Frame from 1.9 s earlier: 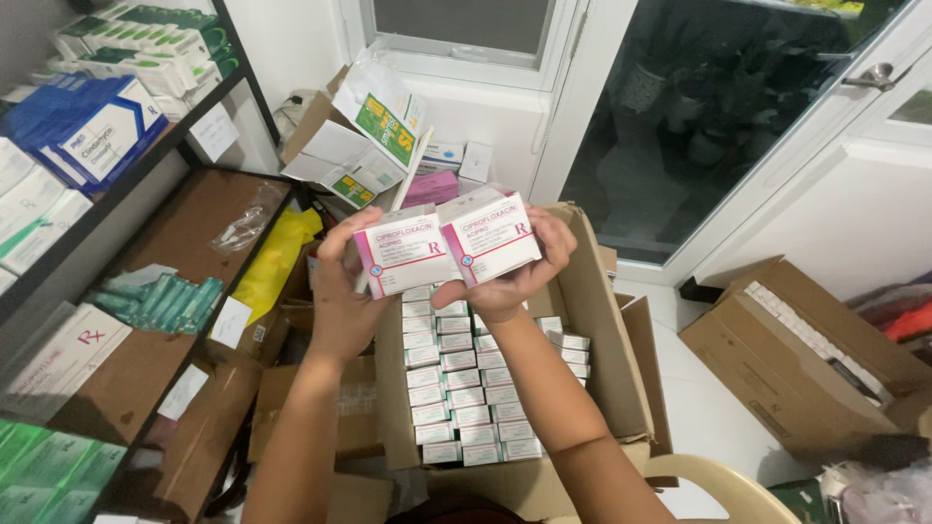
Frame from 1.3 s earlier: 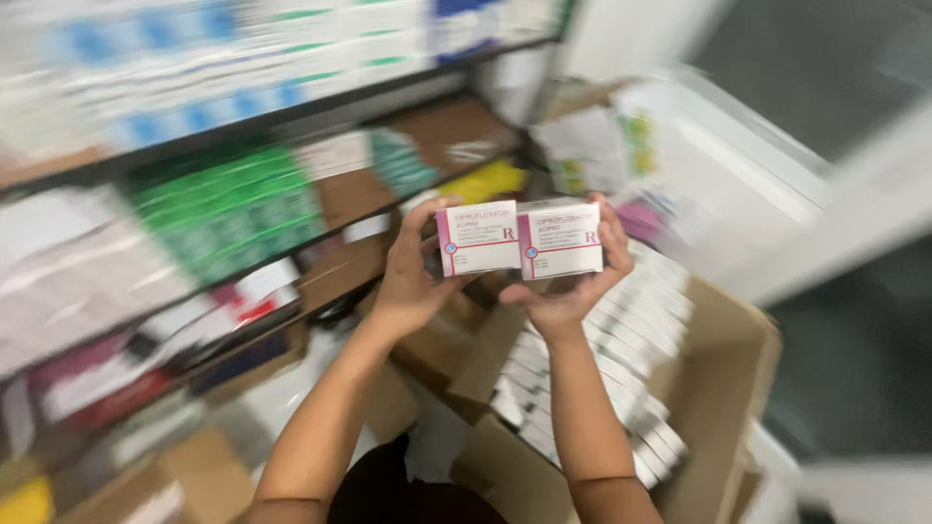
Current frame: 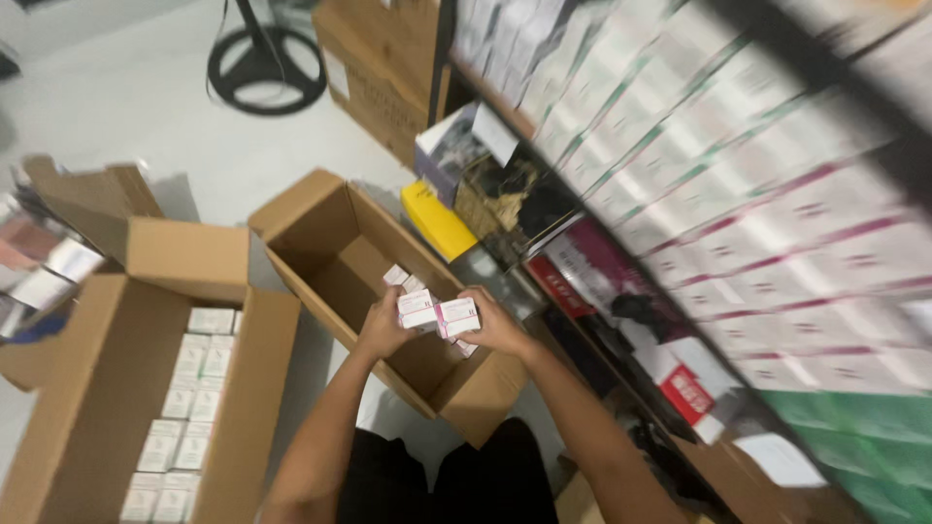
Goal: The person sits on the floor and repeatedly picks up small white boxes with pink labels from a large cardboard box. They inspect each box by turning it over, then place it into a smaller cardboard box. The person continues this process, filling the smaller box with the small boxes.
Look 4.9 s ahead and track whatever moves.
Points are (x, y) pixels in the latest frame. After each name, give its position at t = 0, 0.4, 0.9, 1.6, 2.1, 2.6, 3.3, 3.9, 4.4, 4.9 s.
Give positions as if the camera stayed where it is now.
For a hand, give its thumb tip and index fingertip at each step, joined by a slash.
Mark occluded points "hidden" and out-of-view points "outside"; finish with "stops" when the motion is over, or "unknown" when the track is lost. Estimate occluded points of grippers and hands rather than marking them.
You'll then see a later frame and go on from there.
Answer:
white and pink ciprofloxacin box: (417, 309) (438, 323) (439, 342) (437, 350) (441, 357) (453, 365) hidden hidden hidden hidden
white and pink ciprofloxacin box: (459, 317) (453, 329) (454, 357) (449, 365) (454, 368) (460, 384) hidden hidden hidden hidden
left hand: (418, 332)/(406, 294) (439, 341)/(424, 311) (433, 344)/(425, 331) (432, 353)/(419, 344) (434, 355)/(417, 348) (444, 351)/(431, 323) outside outside outside outside
right hand: (459, 336)/(461, 297) (467, 372)/(452, 349) (453, 368)/(450, 359) (452, 349)/(453, 347) (451, 350)/(449, 347) (462, 352)/(455, 342) outside outside outside outside

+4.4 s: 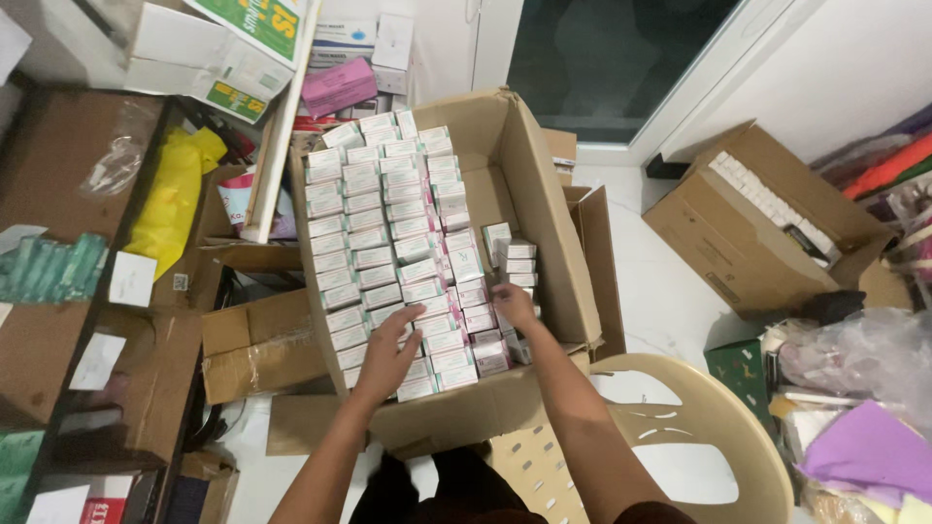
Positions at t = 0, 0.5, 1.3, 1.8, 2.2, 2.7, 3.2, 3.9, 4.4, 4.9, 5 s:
white and pink ciprofloxacin box: hidden hidden hidden (502, 315) (511, 329) (478, 332) (449, 303) (452, 288) (442, 286) (473, 298) (473, 295)
white and pink ciprofloxacin box: hidden hidden (488, 323) (502, 283) (511, 281) (493, 276) (515, 250) (521, 280) (515, 271) (505, 230) (500, 225)
left hand: (420, 332)/(422, 308) (448, 315)/(453, 294) (449, 310)/(453, 295) (470, 313)/(473, 296) (473, 286)/(507, 291) (449, 284)/(486, 292) (401, 266)/(458, 273) (411, 257)/(456, 259) (396, 255)/(440, 253) (409, 299)/(449, 262) (408, 296)/(446, 256)
right hand: (490, 296)/(489, 284) (488, 339)/(467, 296) (502, 341)/(468, 306) (527, 335)/(500, 285) (543, 358)/(512, 285) (513, 312)/(496, 261) (538, 271)/(526, 233) (520, 328)/(516, 248) (516, 319)/(532, 233) (480, 346)/(560, 204) (484, 345)/(554, 197)

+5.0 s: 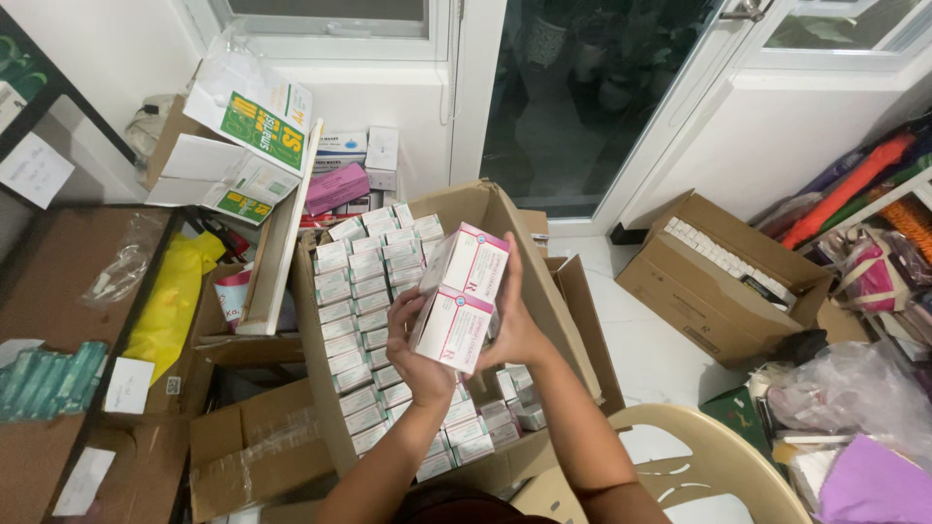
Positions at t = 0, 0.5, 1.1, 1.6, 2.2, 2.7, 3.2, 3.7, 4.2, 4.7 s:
white and pink ciprofloxacin box: (451, 330) (461, 334) (425, 249) (413, 291) (407, 296) (353, 257) (146, 195) outside outside outside
white and pink ciprofloxacin box: (469, 263) (467, 268) (457, 305) (477, 310) (481, 307) (432, 261) (255, 181) (57, 289) outside outside
left hand: (390, 335)/(424, 298) (410, 311)/(433, 294) (397, 293)/(398, 287) (422, 324)/(418, 284) (398, 290)/(406, 250) (347, 256)/(342, 210) (147, 194)/(106, 139) outside outside outside
right hand: (463, 374)/(515, 236) (484, 370)/(500, 234) (428, 350)/(487, 283) (469, 341)/(483, 278) (472, 340)/(482, 276) (433, 297)/(438, 225) (278, 232)/(260, 125) (130, 322)/(61, 218) outside outside

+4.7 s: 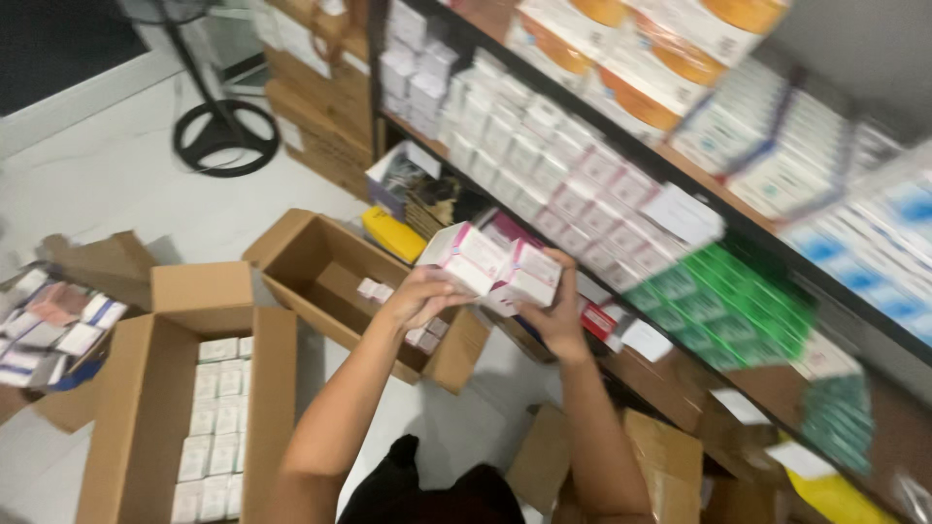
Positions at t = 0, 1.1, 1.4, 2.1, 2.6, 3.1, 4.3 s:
white and pink ciprofloxacin box: (466, 259) (393, 317) (389, 325) (393, 326) (392, 326) (398, 312) hidden
white and pink ciprofloxacin box: (530, 275) (414, 318) (407, 324) (405, 328) (406, 324) (409, 318) hidden
left hand: (452, 286)/(469, 273) (392, 303)/(389, 312) (397, 309)/(393, 317) (403, 318)/(397, 324) (403, 327)/(392, 331) (439, 322)/(430, 303) outside
right hand: (516, 300)/(547, 250) (402, 316)/(432, 312) (396, 325)/(415, 317) (398, 341)/(413, 319) (412, 326)/(412, 317) (428, 332)/(437, 321) outside

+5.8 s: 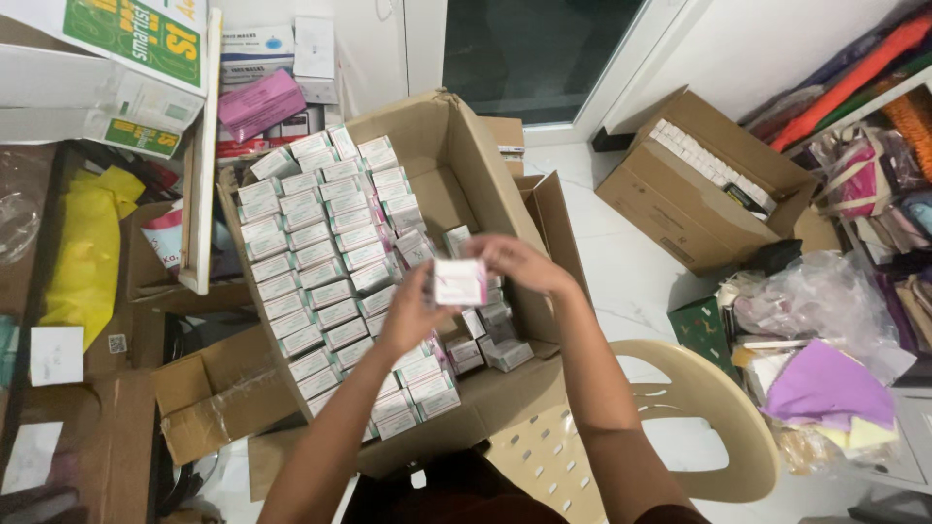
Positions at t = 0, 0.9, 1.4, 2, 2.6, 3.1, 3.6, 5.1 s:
white and pink ciprofloxacin box: (459, 282) (401, 218) (413, 241) (394, 268) (227, 380) outside hidden outside
white and pink ciprofloxacin box: hidden (452, 346) (489, 239) (411, 192) (162, 268) outside hidden outside
left hand: (460, 311)/(433, 255) (410, 251)/(365, 200) (421, 279)/(405, 206) (396, 323)/(366, 213) (256, 432)/(171, 348) outside unknown
right hand: (491, 263)/(477, 257) (470, 359)/(467, 341) (507, 244)/(492, 218) (445, 174)/(427, 143) (220, 326)/(185, 209) outside unknown

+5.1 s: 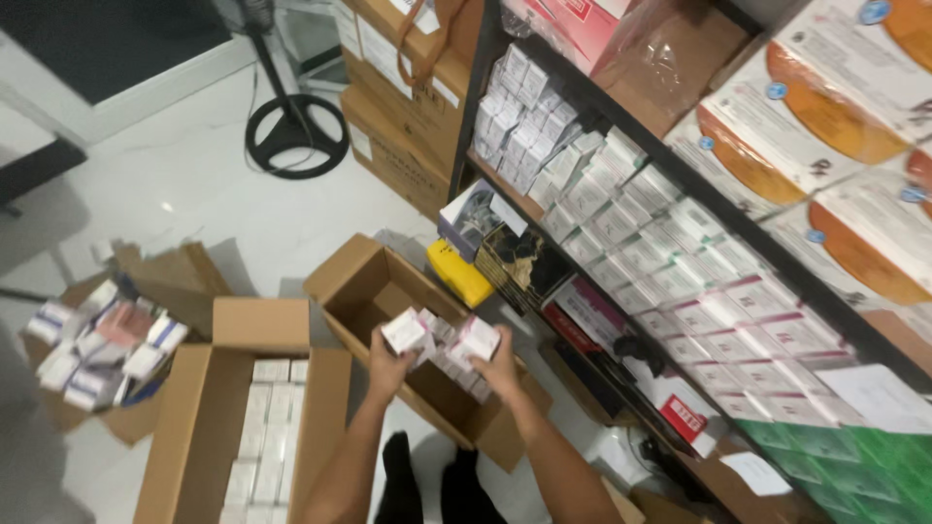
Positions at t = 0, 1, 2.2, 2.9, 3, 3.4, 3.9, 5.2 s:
white and pink ciprofloxacin box: (406, 333) (413, 349) (437, 366) hidden hidden hidden hidden hidden
white and pink ciprofloxacin box: (476, 341) (432, 368) (451, 377) hidden hidden hidden hidden hidden
open cardboard carton of white and green medicine boxes: (250, 437) (250, 437) (250, 437) (250, 437) (250, 437) (276, 523) (269, 519) outside
left hand: (420, 354)/(393, 327) (426, 350)/(402, 348) (424, 350)/(415, 345) (382, 344)/(377, 329) (365, 356)/(359, 343) (319, 426)/(295, 425) (335, 438)/(322, 439) (336, 473)/(327, 483)
right hand: (468, 361)/(490, 330) (442, 371)/(433, 355) (466, 366)/(463, 360) (385, 358)/(383, 355) (373, 369)/(367, 367) (334, 397)/(329, 387) (331, 415)/(330, 402) (343, 423)/(344, 411)

